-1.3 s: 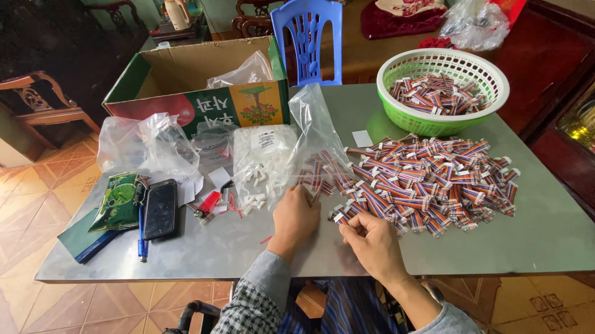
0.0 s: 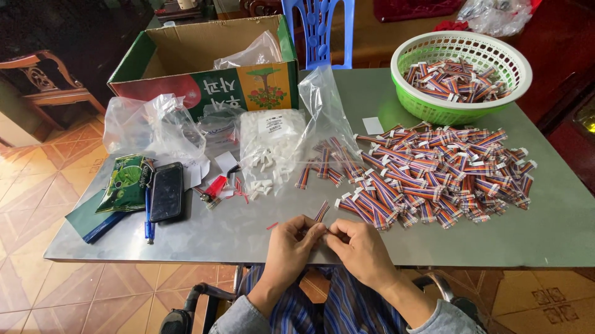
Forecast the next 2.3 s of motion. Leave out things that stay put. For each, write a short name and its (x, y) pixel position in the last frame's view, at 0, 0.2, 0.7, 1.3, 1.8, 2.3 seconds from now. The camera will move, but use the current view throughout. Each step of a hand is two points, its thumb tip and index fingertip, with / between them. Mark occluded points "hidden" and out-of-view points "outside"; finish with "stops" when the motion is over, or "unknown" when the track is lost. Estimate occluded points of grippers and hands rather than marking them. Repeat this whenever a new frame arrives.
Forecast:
short multicolored ribbon cable: (320, 215) (314, 209) (324, 217) (323, 223) (322, 244) (323, 252)
left hand: (323, 226)/(320, 237) (308, 229)/(320, 226) (324, 235)/(303, 227) (324, 246)/(305, 231) (314, 231)/(313, 232) (323, 234)/(315, 237)
right hand: (326, 236)/(339, 249) (342, 210)/(348, 217) (320, 233)/(323, 239) (316, 236)/(318, 244) (314, 235)/(323, 247) (313, 241)/(321, 253)

